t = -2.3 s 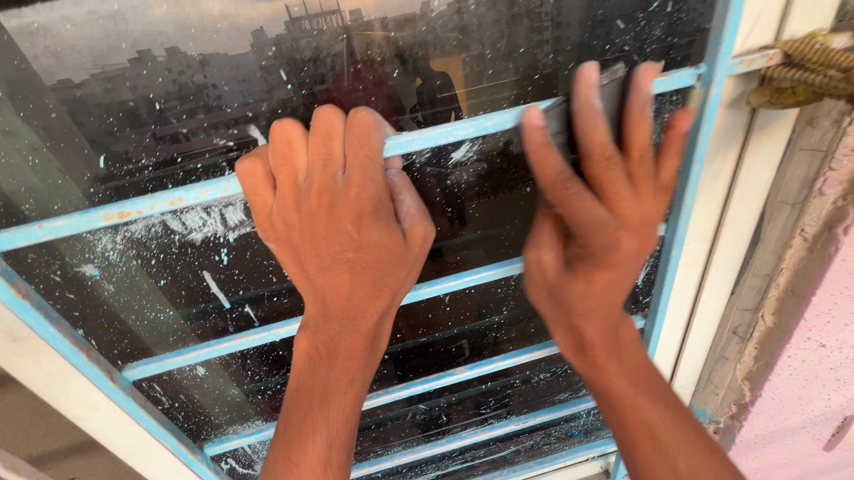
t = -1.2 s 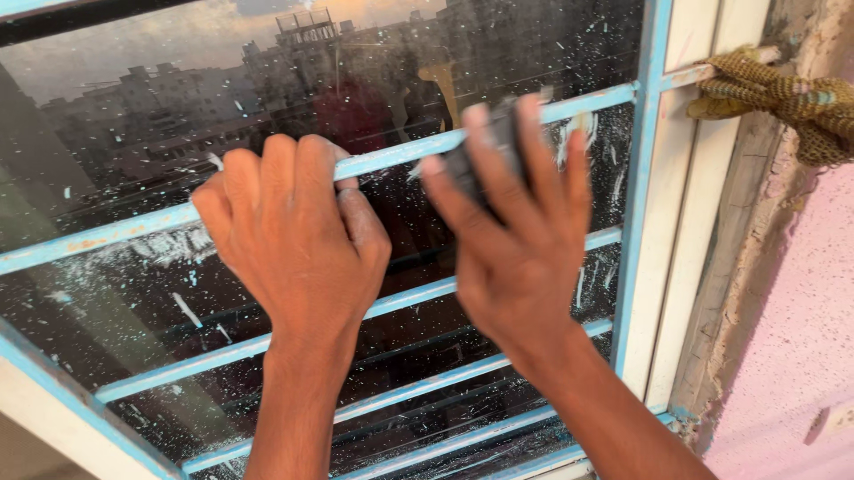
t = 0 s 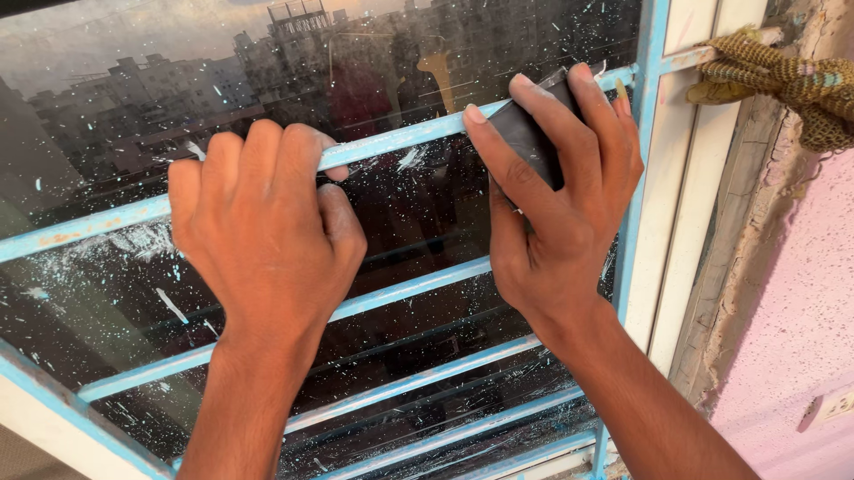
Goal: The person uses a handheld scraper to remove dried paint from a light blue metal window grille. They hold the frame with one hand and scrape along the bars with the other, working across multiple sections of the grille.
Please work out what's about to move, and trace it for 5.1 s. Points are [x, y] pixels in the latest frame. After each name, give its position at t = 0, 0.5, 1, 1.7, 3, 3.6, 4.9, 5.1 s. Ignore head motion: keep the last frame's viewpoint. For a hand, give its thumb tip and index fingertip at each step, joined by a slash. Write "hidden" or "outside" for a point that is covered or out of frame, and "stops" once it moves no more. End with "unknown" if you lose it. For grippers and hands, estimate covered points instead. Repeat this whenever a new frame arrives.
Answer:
folded black sandpaper: [536, 133] [507, 134] [522, 114] [427, 166] [480, 147] [450, 137] [447, 174] [447, 179]
left hand: [307, 189]/[316, 171] [323, 179]/[320, 172] [315, 174]/[332, 159] [326, 168]/[322, 165] [308, 163]/[322, 176] [321, 165]/[325, 173] [317, 196]/[331, 143] [315, 196]/[331, 143]
right hand: [498, 164]/[461, 123] [473, 172]/[431, 125] [495, 162]/[455, 129] [424, 201]/[366, 175] [479, 163]/[430, 108] [409, 178]/[408, 104] [471, 187]/[400, 126] [459, 166]/[386, 137]

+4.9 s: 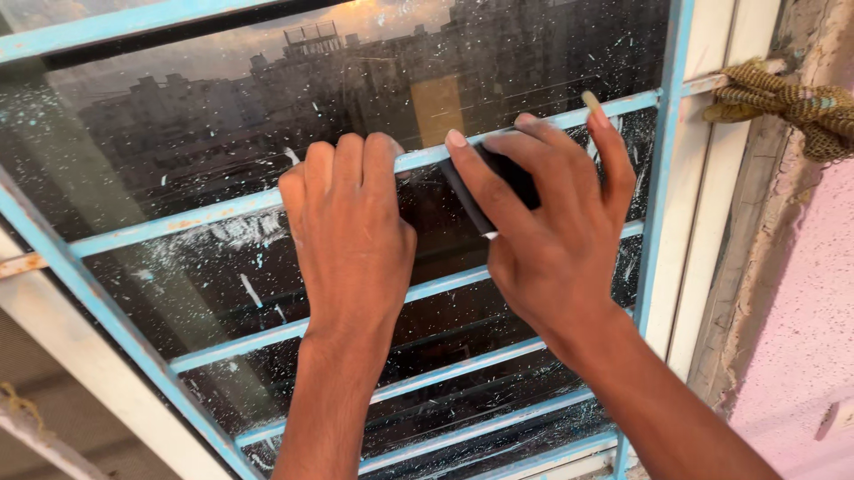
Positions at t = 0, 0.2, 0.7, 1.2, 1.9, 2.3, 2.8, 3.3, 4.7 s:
folded black sandpaper: [494, 181] [496, 185] [452, 187] [481, 177] [483, 178] [510, 176] [542, 159] [544, 150] [511, 164]
left hand: [373, 202]/[391, 155] [371, 202]/[391, 155] [382, 202]/[390, 157] [384, 201]/[393, 161] [380, 200]/[392, 164] [379, 187]/[391, 163] [383, 177]/[392, 170] [397, 189]/[394, 175] [399, 183]/[398, 171]
right hand: [513, 193]/[457, 141] [505, 175]/[447, 149] [471, 164]/[432, 157] [473, 160]/[454, 150] [500, 189]/[466, 142] [507, 197]/[486, 139] [537, 185]/[520, 120] [564, 172]/[520, 114] [544, 186]/[498, 130]

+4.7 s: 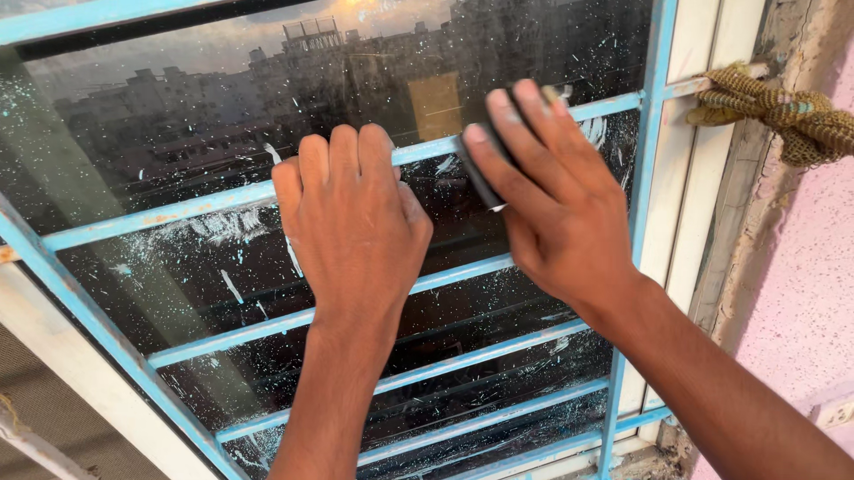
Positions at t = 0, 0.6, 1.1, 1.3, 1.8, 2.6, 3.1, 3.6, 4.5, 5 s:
folded black sandpaper: [496, 163] [479, 175] [473, 185] [504, 178] [524, 164] [522, 157] [519, 154] [496, 155] [560, 137] [560, 153]
left hand: [385, 180]/[383, 169] [385, 180]/[382, 167] [388, 181]/[382, 166] [383, 182]/[396, 156] [391, 178]/[392, 155] [391, 209]/[400, 138] [400, 202]/[396, 149] stops
right hand: [530, 185]/[483, 129] [513, 188]/[462, 144] [498, 203]/[451, 150] [522, 204]/[488, 138] [530, 197]/[495, 133] [532, 179]/[504, 109] [515, 191]/[495, 114] [492, 172]/[475, 114] [536, 182]/[543, 106] [538, 191]/[545, 129]

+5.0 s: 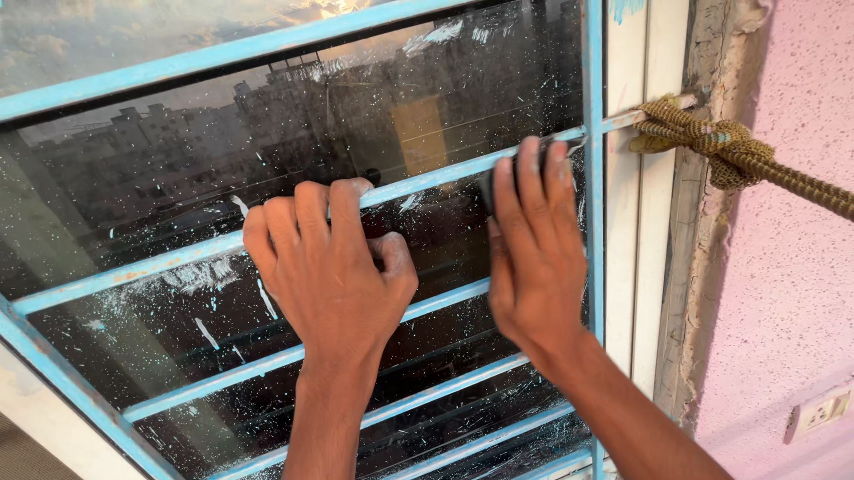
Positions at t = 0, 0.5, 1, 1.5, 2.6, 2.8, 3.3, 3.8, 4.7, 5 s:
folded black sandpaper: [518, 184] [512, 179] [507, 171] [517, 172] [497, 171] [463, 179] [481, 192] [473, 202] [494, 195] [483, 196]
left hand: [372, 242]/[359, 194] [371, 243]/[361, 196] [376, 241]/[359, 191] [375, 239]/[360, 192] [384, 253]/[363, 192] [386, 253]/[361, 192] [388, 252]/[362, 193] [384, 250]/[363, 192] stops
right hand: [501, 220]/[501, 163] [496, 216]/[493, 156] [493, 211]/[500, 145] [501, 216]/[523, 151] [469, 215]/[492, 150] [452, 222]/[468, 157] [485, 226]/[469, 159] [490, 232]/[461, 167] [497, 222]/[489, 152] [493, 222]/[481, 156]

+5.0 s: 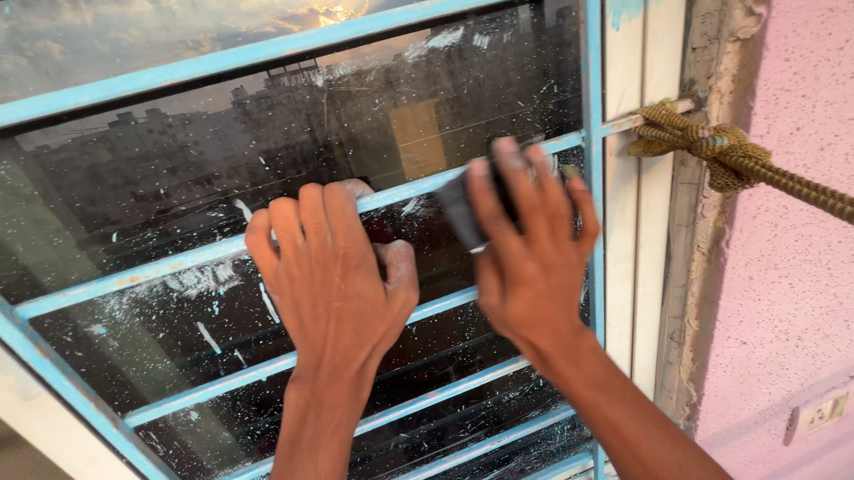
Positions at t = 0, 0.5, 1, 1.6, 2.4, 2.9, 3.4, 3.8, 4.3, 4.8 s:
folded black sandpaper: [483, 200] [469, 216] [498, 196] [450, 215] [495, 188] [482, 195] [501, 184] [493, 179] [469, 187] [447, 197]
right hand: [493, 226]/[480, 161] [480, 240]/[466, 176] [471, 214]/[491, 151] [448, 234]/[438, 179] [487, 220]/[457, 162] [470, 223]/[449, 161] [480, 212]/[456, 154] [488, 217]/[455, 146] [459, 217]/[430, 155] [411, 239]/[397, 174]

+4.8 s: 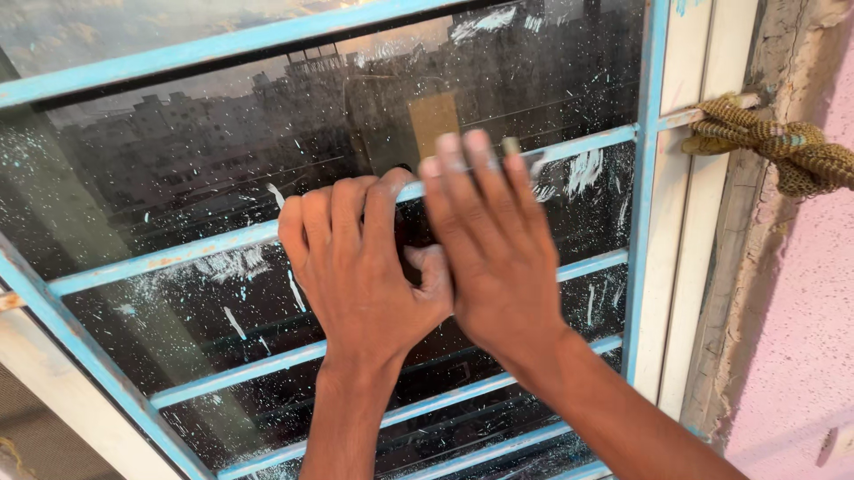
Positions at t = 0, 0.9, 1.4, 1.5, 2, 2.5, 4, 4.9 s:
folded black sandpaper: [483, 189] [486, 192] [508, 181] [508, 181] [468, 194] [421, 207] [373, 228] [416, 217]
left hand: [416, 248]/[399, 177] [425, 245]/[401, 179] [421, 234]/[402, 178] [423, 230]/[406, 173] [444, 239]/[458, 246] [402, 213]/[417, 222] [354, 225]/[369, 226] [396, 210]/[410, 207]
right hand: [443, 231]/[432, 163] [451, 226]/[434, 166] [475, 225]/[454, 156] [474, 226]/[454, 155] [447, 231]/[446, 138] [457, 246]/[459, 126] [494, 204]/[472, 156] [492, 199]/[478, 165]

